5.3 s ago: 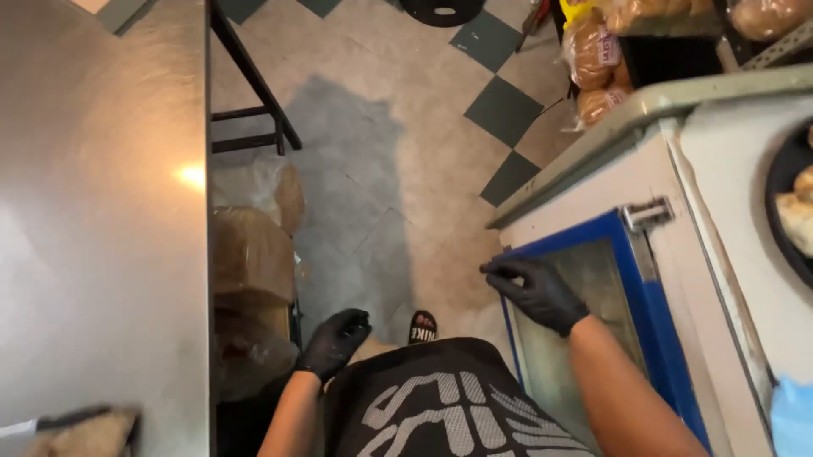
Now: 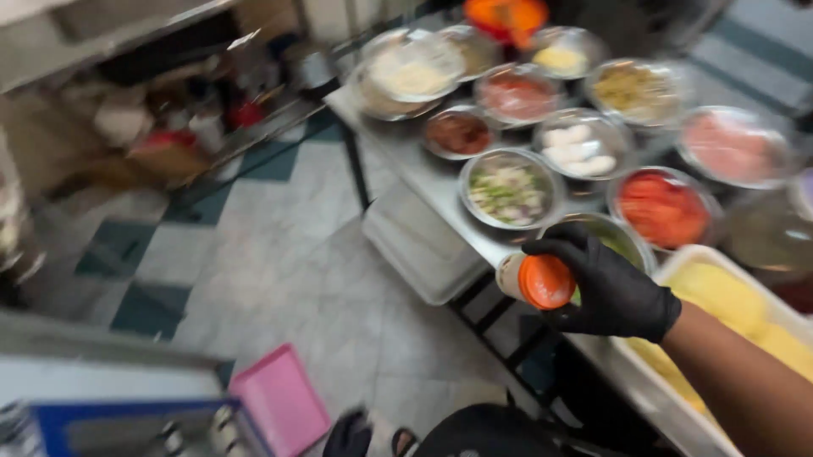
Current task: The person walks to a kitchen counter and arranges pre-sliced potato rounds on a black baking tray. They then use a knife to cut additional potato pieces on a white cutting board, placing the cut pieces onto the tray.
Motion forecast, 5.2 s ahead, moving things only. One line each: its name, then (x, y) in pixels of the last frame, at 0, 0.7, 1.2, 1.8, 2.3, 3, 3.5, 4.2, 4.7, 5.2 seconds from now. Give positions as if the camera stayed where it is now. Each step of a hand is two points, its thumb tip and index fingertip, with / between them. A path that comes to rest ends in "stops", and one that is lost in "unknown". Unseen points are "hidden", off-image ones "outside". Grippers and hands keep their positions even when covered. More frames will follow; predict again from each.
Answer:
salt shaker with orange lid: (536, 281) (200, 211) (66, 177) outside outside outside outside outside outside outside
right hand: (541, 315)/(525, 244) (210, 227)/(178, 194) (73, 189)/(51, 174) outside outside outside outside outside outside outside

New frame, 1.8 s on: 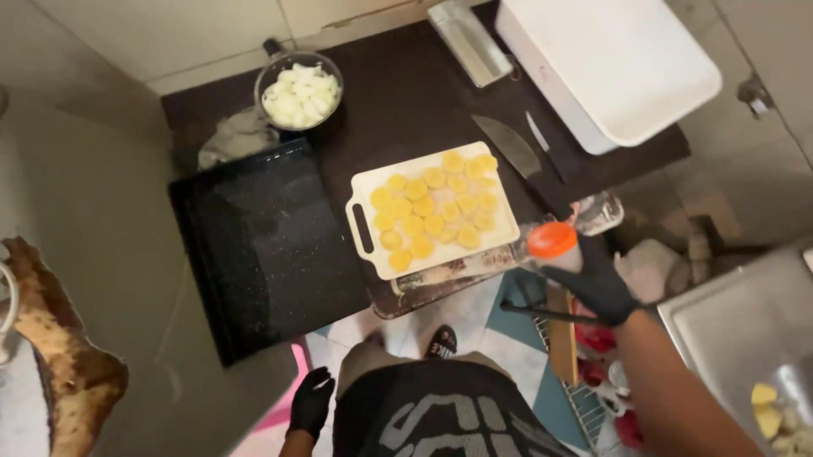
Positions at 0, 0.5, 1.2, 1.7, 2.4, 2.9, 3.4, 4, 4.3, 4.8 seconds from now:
salt shaker with orange lid: (554, 246) (530, 159) (531, 142) (541, 144) (530, 136) (531, 144) (520, 140) (502, 148) (484, 158) (441, 172)
left hand: (334, 383)/(327, 372) (345, 381)/(338, 374) (426, 386)/(417, 384) (394, 338)/(385, 333) unknown
right hand: (543, 274)/(558, 239) (530, 180)/(527, 150) (541, 157)/(517, 131) (546, 160)/(523, 127) (539, 159)/(515, 119) (543, 157)/(514, 132) (527, 154)/(505, 131) (504, 167)/(478, 153) (496, 179)/(464, 162) (460, 187)/(424, 163)

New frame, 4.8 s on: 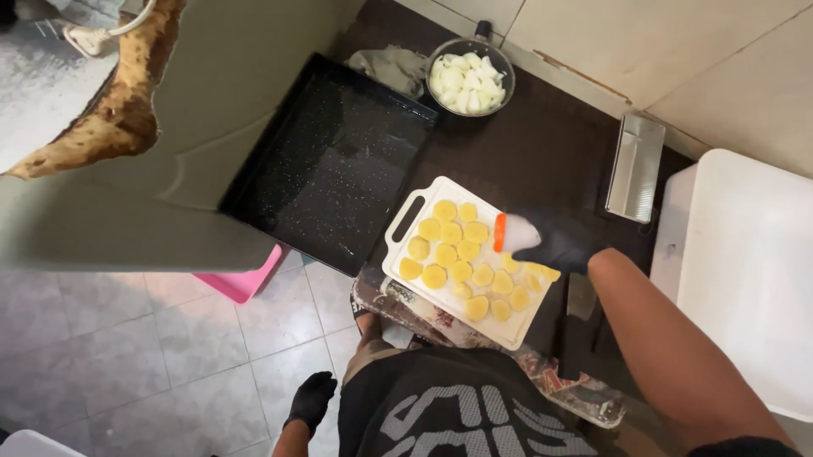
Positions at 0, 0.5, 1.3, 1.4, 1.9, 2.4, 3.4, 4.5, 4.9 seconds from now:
salt shaker with orange lid: (514, 234) (469, 228) (491, 278) (499, 282) (530, 305) (556, 297) (590, 299) (570, 215) (570, 215)
round potato slice: (445, 211) (445, 211) (445, 211) (445, 211) (445, 211) (445, 211) (445, 211) (445, 211) (411, 182)
left hand: (335, 381)/(333, 373) (334, 384)/(330, 376) (339, 381)/(336, 373) (342, 376)/(336, 368) (344, 378)/(339, 369) (343, 372)/(335, 364) (345, 354)/(338, 345) (439, 233)/(441, 214) (455, 222)/(455, 208)
right hand: (516, 259)/(509, 213) (464, 255)/(453, 208) (495, 302)/(475, 258) (503, 310)/(484, 261) (531, 332)/(522, 281) (550, 321)/(547, 268) (571, 318)/(600, 281) (530, 237)/(547, 221) (460, 222)/(465, 201)

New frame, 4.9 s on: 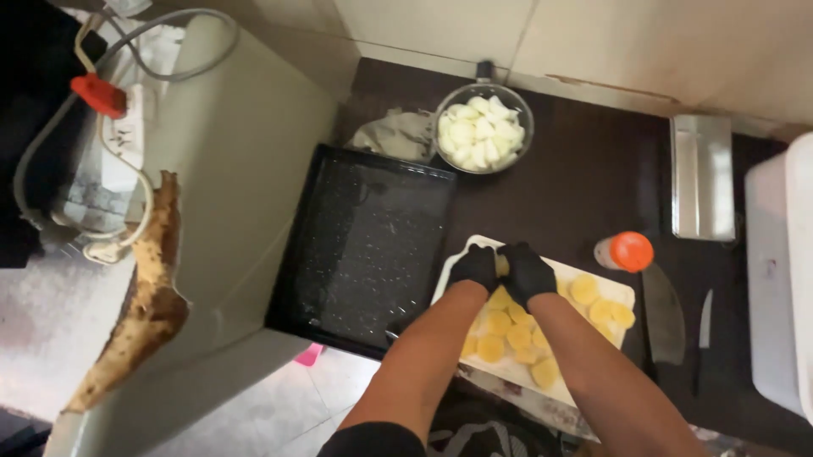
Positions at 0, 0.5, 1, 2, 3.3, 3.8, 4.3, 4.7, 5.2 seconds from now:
small potato slice: (502, 264) (438, 238) (433, 202) stops
round potato slice: (440, 254) (381, 233) (421, 220) stops
round potato slice: hidden hidden hidden (503, 284) (411, 245) stops
round potato slice: (470, 297) (470, 297) (470, 297) (459, 292) (414, 269) stops
round potato slice: (518, 311) (518, 311) (518, 311) (518, 311) (496, 303) (503, 309) (457, 285) (399, 296) (399, 296)
left hand: (494, 278)/(490, 259) (390, 237)/(385, 232) (433, 280)/(430, 267) (452, 295)/(450, 286) (424, 263)/(417, 255) (412, 244)/(407, 233) (389, 256)/(386, 244) (381, 309)/(377, 296) (476, 315)/(472, 315)
right hand: (500, 278)/(499, 253) (423, 236)/(429, 223) (493, 281)/(501, 263) (503, 291)/(500, 277) (495, 308)/(495, 293) (498, 318)/(505, 305) (456, 295)/(463, 280) (422, 298)/(423, 288) (499, 337)/(493, 312)

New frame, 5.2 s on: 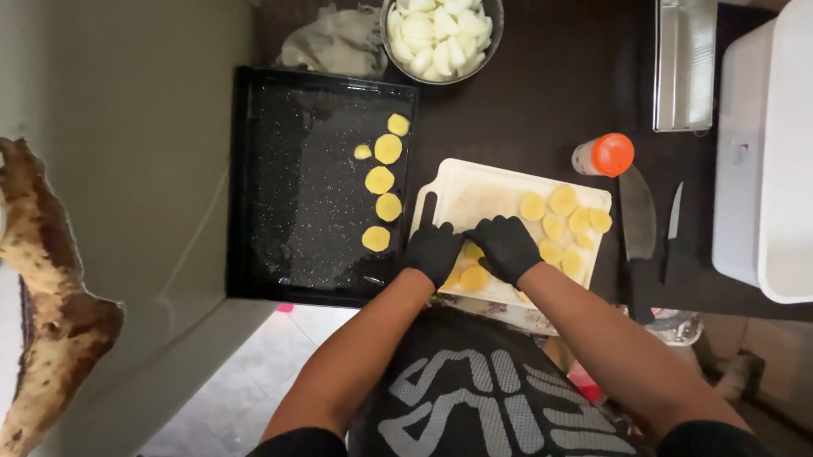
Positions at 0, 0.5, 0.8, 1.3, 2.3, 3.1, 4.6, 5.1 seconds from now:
round potato slice: hidden (472, 242) (388, 266) stops
round potato slice: (447, 260) (447, 265) (346, 277) (360, 285) (366, 289) stops
round potato slice: (474, 278) (474, 278) (474, 278) (474, 278) (482, 277) (347, 254) stops
round potato slice: (445, 275) (445, 275) (445, 275) (445, 275) hidden (328, 278) stops
round potato slice: (500, 260) (500, 260) (500, 260) (500, 260) (500, 260) (500, 260) (483, 251) (336, 225)
round potato slice: (532, 207) (532, 207) (532, 207) (532, 207) (532, 207) (532, 207) (430, 247) (275, 269)
left hand: (460, 246)/(456, 246) (443, 272)/(444, 255) (352, 274)/(344, 258) (415, 297)/(405, 288) (452, 275)/(449, 263) (326, 277)/(324, 256) (434, 260)/(437, 235) (290, 265)/(280, 255)
right hand: (484, 261)/(475, 237) (471, 250)/(473, 236) (381, 268)/(385, 258) (467, 272)/(461, 253) (484, 287)/(485, 273) (361, 259)/(358, 253) (482, 259)/(485, 245) (350, 241)/(344, 231)

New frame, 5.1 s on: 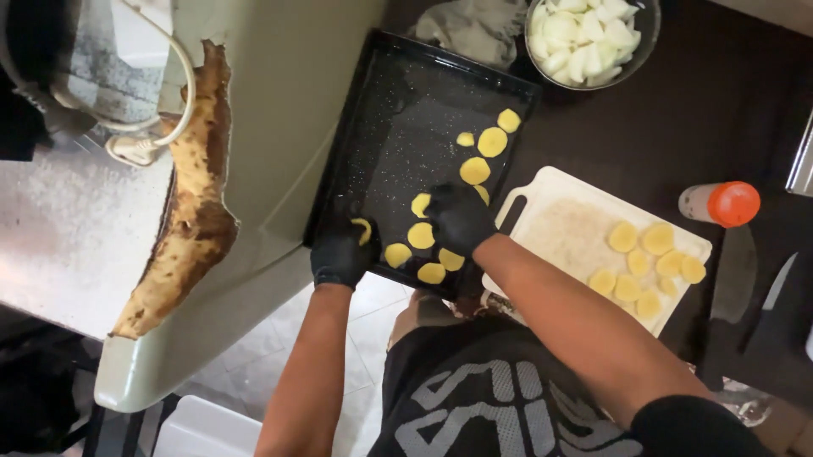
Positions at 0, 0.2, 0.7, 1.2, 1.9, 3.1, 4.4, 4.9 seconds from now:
round potato slice: hidden hidden (593, 318) (589, 316) (449, 193) stops
round potato slice: hidden hidden hidden hidden hidden (627, 321) (440, 157) (440, 157)
left hand: (372, 230)/(364, 218) (385, 243)/(383, 233) (569, 311)/(578, 301) (569, 304)/(578, 293) (391, 224)/(391, 205) (603, 283)/(606, 279) (499, 226)/(499, 214) (623, 291)/(622, 288)
right hand: (431, 223)/(427, 212) (486, 234)/(482, 214) (595, 339)/(610, 311) (582, 330)/(595, 304) (462, 208)/(458, 194) (612, 326)/(636, 323) (594, 261)/(604, 251) (628, 312)/(654, 302)

